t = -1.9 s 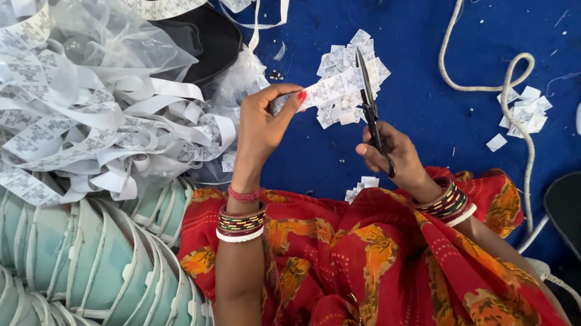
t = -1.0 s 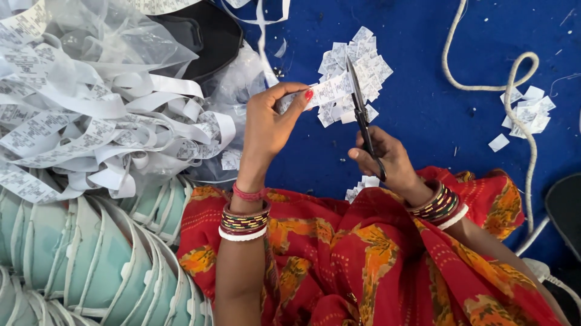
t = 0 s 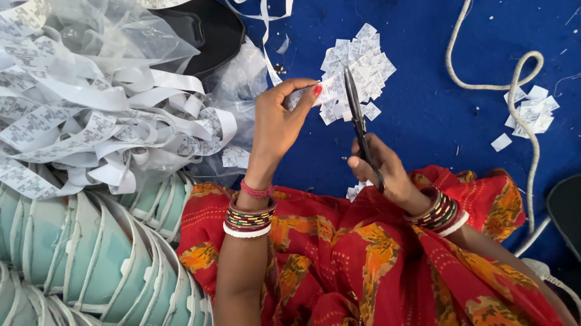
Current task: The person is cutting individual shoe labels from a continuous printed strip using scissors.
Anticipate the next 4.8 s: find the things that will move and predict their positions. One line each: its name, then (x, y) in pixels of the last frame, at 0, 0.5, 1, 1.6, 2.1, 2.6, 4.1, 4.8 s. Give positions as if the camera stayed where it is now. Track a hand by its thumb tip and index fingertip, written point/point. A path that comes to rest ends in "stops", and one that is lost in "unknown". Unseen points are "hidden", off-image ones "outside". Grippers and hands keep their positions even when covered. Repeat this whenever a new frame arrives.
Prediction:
black-handled scissors: (357, 118) (346, 117) (393, 89) (357, 136) (359, 109) (364, 131) (364, 137) (359, 113)
printed white label strip: (327, 90) (328, 93) (345, 126) (311, 78) (322, 89) (321, 85) (321, 82) (320, 96)
left hand: (317, 90)/(315, 85) (328, 93)/(330, 87) (349, 126)/(351, 122) (295, 83)/(295, 79) (304, 93)/(305, 88) (304, 89)/(303, 88) (296, 90)/(297, 88) (301, 97)/(300, 97)
right hand: (349, 160)/(355, 153) (341, 160)/(346, 153) (363, 132)/(375, 116) (361, 172)/(357, 166) (356, 149)/(356, 142) (360, 165)/(360, 158) (361, 177)/(362, 166) (350, 159)/(356, 148)

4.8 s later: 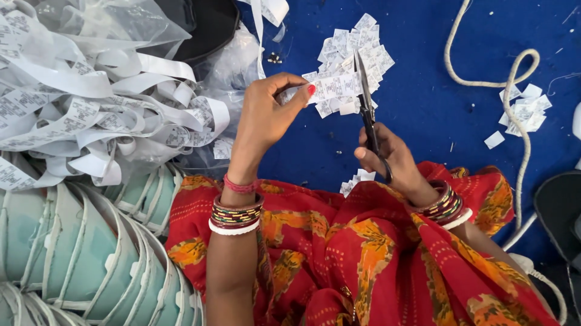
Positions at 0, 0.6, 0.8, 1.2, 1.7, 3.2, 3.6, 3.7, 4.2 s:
black-handled scissors: (367, 107) (366, 108) (367, 107) (357, 127) (357, 112) hidden (278, 52) (283, 58) (309, 92)
printed white label strip: (330, 88) (330, 89) (332, 87) (326, 85) (333, 90) hidden outside outside (334, 5)
smooth white power cable: (520, 232) (520, 232) (520, 232) (520, 232) (520, 232) outside (569, 171) (549, 159) outside
black shoe upper: (560, 209) (560, 209) (560, 209) (560, 209) (560, 209) (560, 209) (560, 209) (560, 209) outside
right hand: (356, 153)/(362, 142) (359, 149)/(361, 143) (357, 150)/(363, 142) (353, 165)/(356, 157) (348, 153)/(353, 146) (564, 160)/outside (470, 188)/(474, 185) (445, 204)/(446, 201) (564, 186)/(579, 162)

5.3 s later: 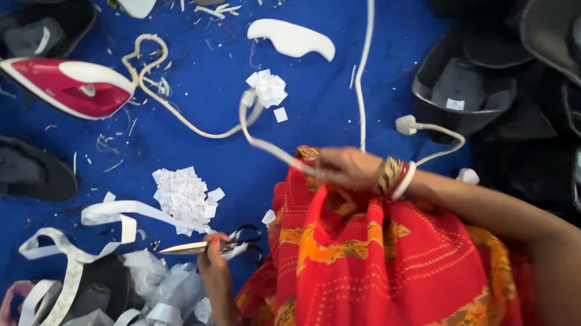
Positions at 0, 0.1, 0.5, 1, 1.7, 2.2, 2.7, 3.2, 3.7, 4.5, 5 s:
black-handled scissors: (216, 245) (224, 243) (229, 252) (228, 253) (238, 252) (235, 251) (235, 249) (234, 252) (238, 254) (237, 258) (239, 259)
printed white label strip: (150, 212) (154, 216) (153, 225) (157, 226) (174, 219) (171, 225) (174, 222) (175, 221) (174, 216) (175, 212) (182, 212)
small pile of cut labels: (267, 88) (267, 88) (267, 88) (291, 96) (377, 102) (371, 98) (378, 87) (382, 85) (403, 104) stops
cream braided iron cord: (247, 131) (244, 151) (241, 147) stops
curved white shoe piece: (291, 39) (291, 39) (291, 39) (291, 39) (291, 39) (291, 39) (291, 39) (291, 39) (304, 53) (351, 38) (351, 38)
left hand: (215, 239)/(224, 240) (223, 235)/(233, 236) (235, 242)/(245, 254) (234, 242)/(243, 254) (240, 240)/(250, 249) (238, 239)/(248, 250) (239, 240)/(248, 249) (237, 241)/(247, 251) (238, 243)/(248, 254) (239, 247)/(251, 257) (240, 247)/(253, 256)
right hand: (320, 172)/(320, 167) (319, 194)/(315, 189) (282, 141)/(277, 129) (280, 104)/(275, 95) (296, 137)/(287, 104) (330, 136)/(323, 105) (353, 127)/(357, 95) (366, 129)/(396, 94) (322, 69)/(309, 47) (286, 66)/(281, 39) (265, 45)/(273, 36)

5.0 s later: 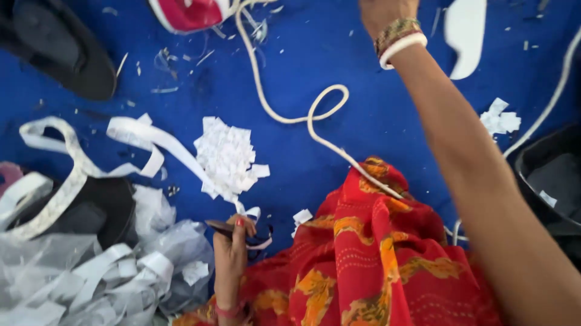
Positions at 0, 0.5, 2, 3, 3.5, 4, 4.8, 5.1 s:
black-handled scissors: (234, 231) (240, 225) outside outside outside outside outside outside
printed white label strip: (186, 158) (194, 167) (235, 204) (168, 265) (162, 275) (155, 282) (145, 275) (150, 269)
large pile of cut labels: (227, 158) (227, 158) (255, 137) (277, 144) stops
cream braided iron cord: (310, 119) (301, 167) (167, 268) (156, 279) (123, 285) (107, 293) outside (84, 325)
left hand: (239, 219)/(249, 232) (252, 210)/(258, 205) (246, 302)/(253, 287) (246, 316)/(251, 299) (255, 319)/(255, 301) (242, 318)/(244, 299) outside/(225, 311) (228, 325)/(226, 307)
right hand: (349, 7)/(358, 1) (314, 161)/(310, 151) (225, 155)/(217, 140) (206, 206)/(193, 192) (142, 133)/(126, 129) (149, 134)/(146, 132) (227, 156)/(208, 142) (213, 176)/(202, 152)

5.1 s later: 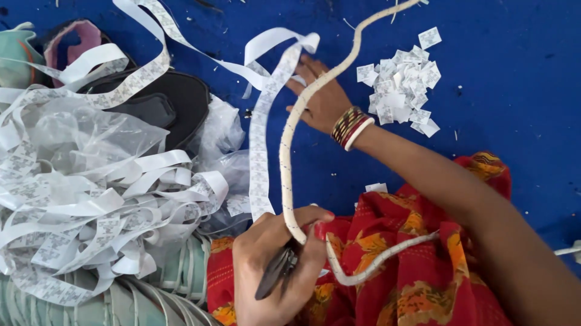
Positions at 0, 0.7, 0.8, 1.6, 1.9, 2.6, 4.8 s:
black-handled scissors: (281, 266) (277, 207) (283, 201) (273, 177) (274, 173) (281, 170) (176, 217)
printed white label strip: (259, 154) (250, 152) (253, 152) (254, 140) (258, 137) (287, 109) (229, 166)
large pile of cut labels: (402, 85) (407, 87) (399, 101) (434, 69) (490, 85) (505, 87) (454, 92)
cream braided iron cord: (286, 145) (274, 131) (280, 129) (268, 125) (266, 120) (263, 109) hidden
left hand: (318, 232)/(321, 215) (304, 190)/(308, 186) (307, 188)/(312, 183) (294, 170)/(300, 167) (294, 167)/(301, 166) (303, 161)/(309, 158) (170, 188)/(191, 179)
right hand: (289, 108)/(288, 80) (351, 106)/(350, 85) (321, 129)/(310, 105) (410, 72)/(414, 58) (476, 86)/(479, 73) (514, 75)/(537, 34) unknown

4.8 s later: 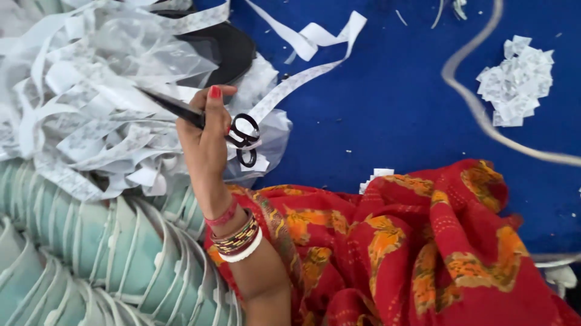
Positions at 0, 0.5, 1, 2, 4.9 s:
black-handled scissors: (209, 122) (222, 120) (277, 111) (393, 92) hidden
printed white label strip: (277, 92) (287, 94) (326, 76) (279, 111) (350, 107)
left hand: (216, 89)/(234, 93) (230, 86)/(249, 89) (295, 91)/(308, 92) (339, 104)/(334, 89) (277, 91)/(278, 67)

